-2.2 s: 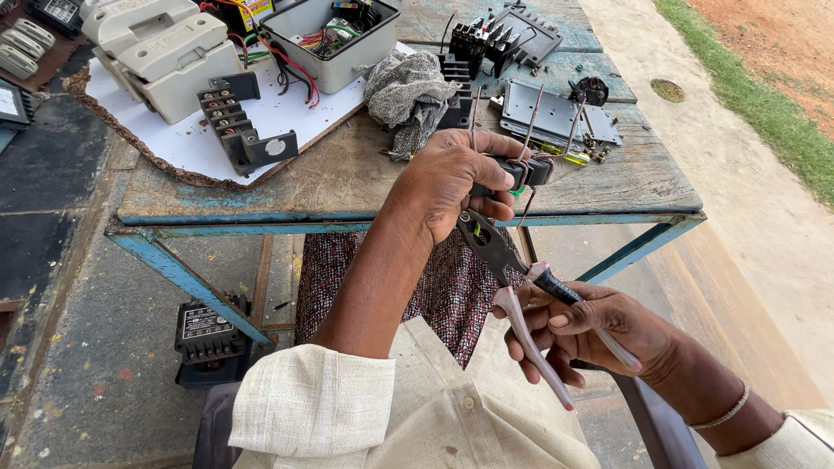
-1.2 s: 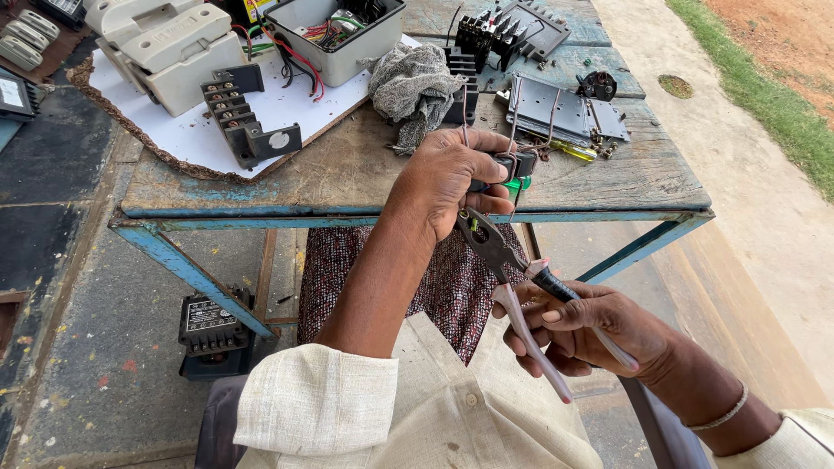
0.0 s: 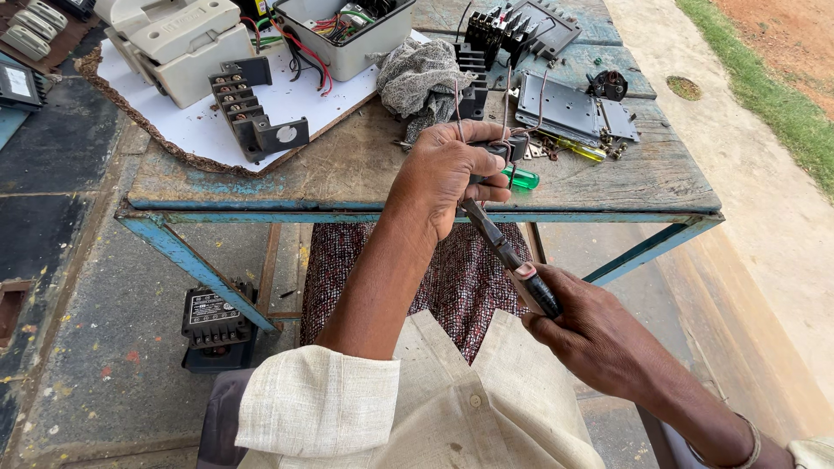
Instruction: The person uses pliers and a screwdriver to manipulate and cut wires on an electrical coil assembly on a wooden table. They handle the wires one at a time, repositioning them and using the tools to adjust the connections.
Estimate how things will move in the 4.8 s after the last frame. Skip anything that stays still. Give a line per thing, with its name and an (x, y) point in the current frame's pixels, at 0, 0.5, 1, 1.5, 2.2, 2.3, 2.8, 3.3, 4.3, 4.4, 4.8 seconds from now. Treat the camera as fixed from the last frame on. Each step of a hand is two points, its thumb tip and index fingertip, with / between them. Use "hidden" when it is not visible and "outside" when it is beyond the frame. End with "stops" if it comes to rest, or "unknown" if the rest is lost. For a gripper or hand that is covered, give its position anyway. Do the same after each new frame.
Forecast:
black coil assembly with copper wires: (495, 151) (499, 152) (509, 147) (498, 135) (489, 144) (485, 145) (491, 144) (494, 141) (481, 131) (485, 132) (487, 135)
pliers with pink and black taped handles: (516, 266) (519, 265) (523, 267) (530, 256) (535, 247) (535, 247) (536, 249) (537, 249) (522, 256) stops
left hand: (497, 161)/(505, 132) (500, 156)/(510, 130) (508, 160)/(524, 124) (495, 141)/(506, 114) (494, 141)/(496, 122) (492, 143)/(492, 123) (495, 152)/(500, 125) (497, 150)/(506, 118) (477, 148)/(493, 103) (483, 151)/(498, 104) (486, 161)/(503, 112)
right hand: (522, 314)/(521, 288) (517, 308)/(524, 298) (517, 309)/(513, 284) (531, 303)/(537, 256) (547, 288)/(571, 213) (537, 279)/(570, 215) (546, 288)/(560, 226) (540, 286)/(557, 228) (527, 309)/(519, 264) (527, 308)/(516, 271) (513, 306)/(518, 292)

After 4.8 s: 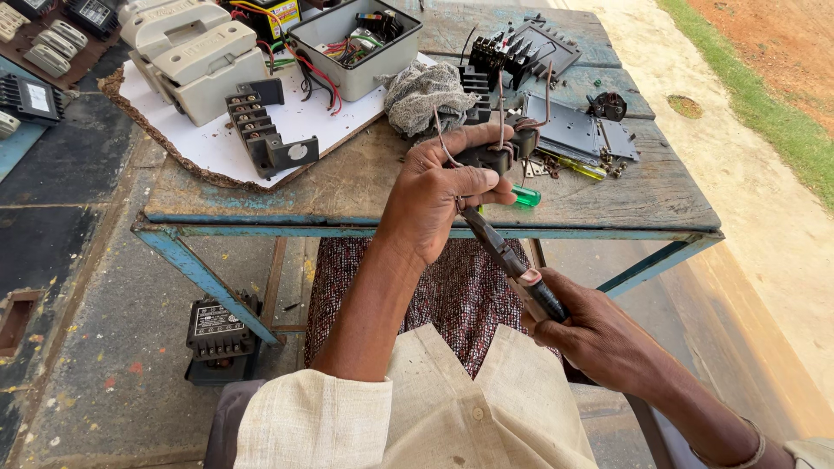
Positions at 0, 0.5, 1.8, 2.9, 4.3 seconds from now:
black coil assembly with copper wires: (493, 156) (493, 157) (477, 162) (466, 159) (483, 179)
left hand: (491, 180)/(507, 135) (500, 180)/(509, 135) (469, 179)/(483, 131) (462, 178)/(476, 132) (470, 204)/(497, 153)
right hand: (517, 321)/(522, 307) (522, 316)/(528, 324) (539, 335)/(512, 307) (539, 317)/(540, 243) (536, 313)/(545, 250)

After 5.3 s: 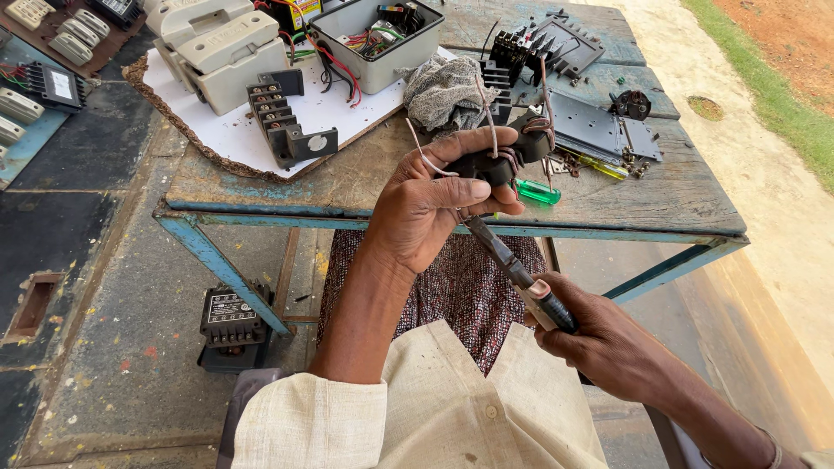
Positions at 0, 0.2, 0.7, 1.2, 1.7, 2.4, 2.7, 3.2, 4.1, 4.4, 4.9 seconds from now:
black coil assembly with copper wires: (496, 165) (499, 167) (504, 170) (470, 156) (422, 144) (405, 139) (405, 149) (429, 152) (427, 151) (430, 152) (405, 148)
pliers with pink and black taped handles: (526, 283) (526, 284) (532, 294) (527, 284) (499, 226) (457, 191) (450, 196) (449, 192) (449, 192) (454, 194) (486, 218)
left hand: (483, 193)/(507, 136) (483, 195)/(506, 138) (477, 193)/(514, 134) (456, 175)/(475, 124) (408, 165)/(416, 115) (387, 157)/(394, 106) (388, 163)/(397, 115) (415, 174)/(416, 115) (417, 173)/(414, 118) (419, 175)/(413, 118) (392, 173)/(394, 119)
right hand: (536, 336)/(526, 290) (534, 332)/(535, 321) (526, 331)/(525, 319) (525, 330)/(527, 316) (510, 270)/(523, 232) (464, 230)/(468, 171) (477, 218)/(482, 191) (448, 232)/(440, 206) (492, 245)/(497, 181) (477, 227)/(490, 188) (480, 279)/(476, 254)

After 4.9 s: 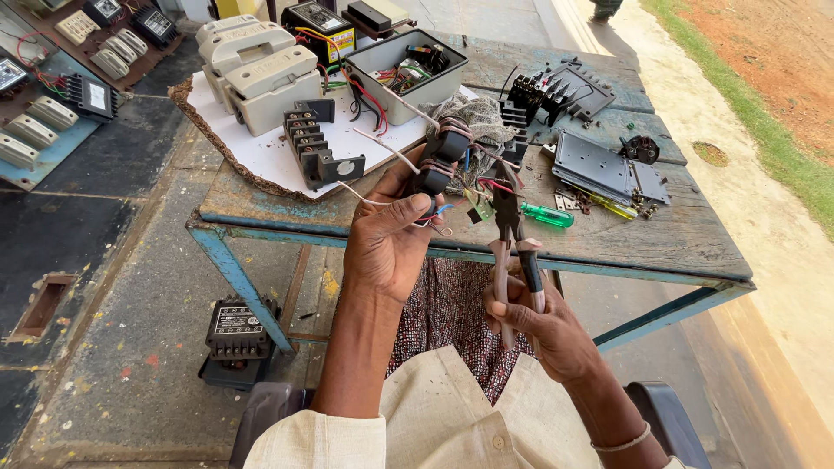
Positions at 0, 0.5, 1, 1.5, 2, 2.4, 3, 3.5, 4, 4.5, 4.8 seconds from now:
black coil assembly with copper wires: (434, 177) (410, 170) (414, 183) (417, 184) (425, 190) (432, 191) (419, 191) (422, 193) (427, 193) (438, 200) (424, 192)
pliers with pink and black taped handles: (513, 248) (520, 262) (499, 265) (507, 262) (514, 260) (515, 260) (520, 264) (512, 268) (517, 268) (511, 267) (519, 269)
left hand: (421, 199)/(424, 150) (399, 196)/(399, 139) (401, 215)/(401, 149) (403, 217)/(401, 153) (419, 223)/(407, 154) (427, 228)/(414, 155) (412, 227)/(407, 157) (413, 227)/(408, 155) (419, 230)/(411, 159) (431, 232)/(422, 160) (416, 226)/(410, 158)
right hand: (496, 304)/(491, 279) (510, 326)/(503, 268) (494, 332)/(485, 286) (492, 330)/(482, 299) (487, 314)/(482, 297) (492, 305)/(491, 296) (515, 325)/(495, 284) (497, 322)/(489, 288) (488, 317)/(488, 282) (485, 313)/(493, 276) (501, 312)/(500, 277)

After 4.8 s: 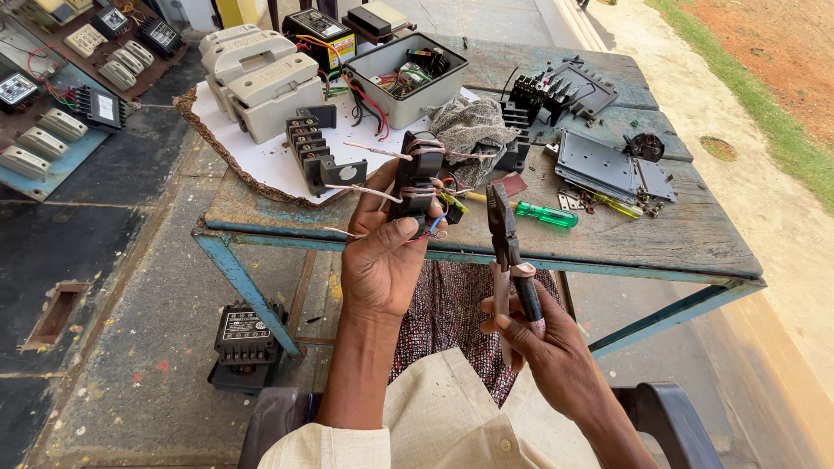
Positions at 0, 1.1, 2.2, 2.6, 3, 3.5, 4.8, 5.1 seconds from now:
right hand: (500, 310)/(499, 275) (488, 315)/(492, 293) (488, 316)/(501, 270) (490, 315)/(503, 263) (488, 314)/(501, 270) (483, 312)/(494, 281) (490, 314)/(506, 266) (498, 315)/(511, 257)

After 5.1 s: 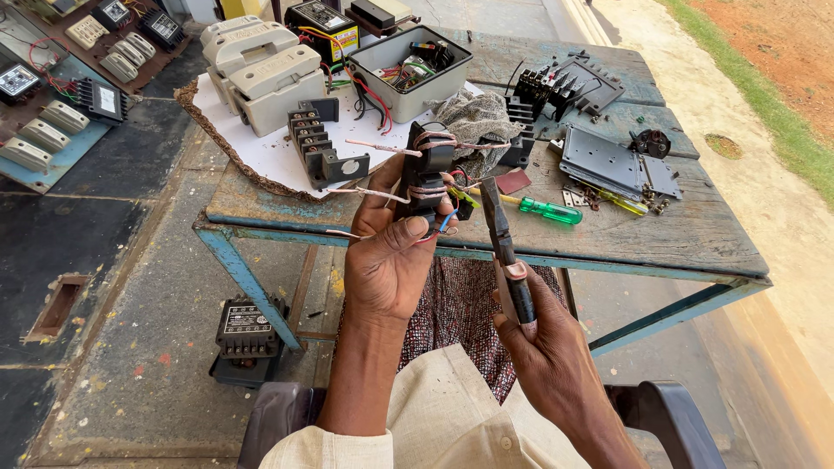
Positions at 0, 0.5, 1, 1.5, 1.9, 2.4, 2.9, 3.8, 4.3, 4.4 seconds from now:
left hand: (418, 226)/(410, 155) (423, 229)/(417, 154) (424, 230)/(416, 157) (441, 235)/(427, 160) (432, 224)/(419, 160) (432, 226)/(416, 161) (444, 229)/(419, 162) (413, 213)/(405, 164) (414, 217)/(414, 162) (413, 216)/(413, 161)
right hand: (500, 315)/(514, 256) (502, 319)/(509, 264) (496, 319)/(504, 277) (500, 314)/(506, 280) (496, 314)/(512, 269) (501, 315)/(511, 261) (498, 316)/(508, 271) (526, 330)/(502, 282) (548, 344)/(482, 289) (550, 343)/(482, 291)

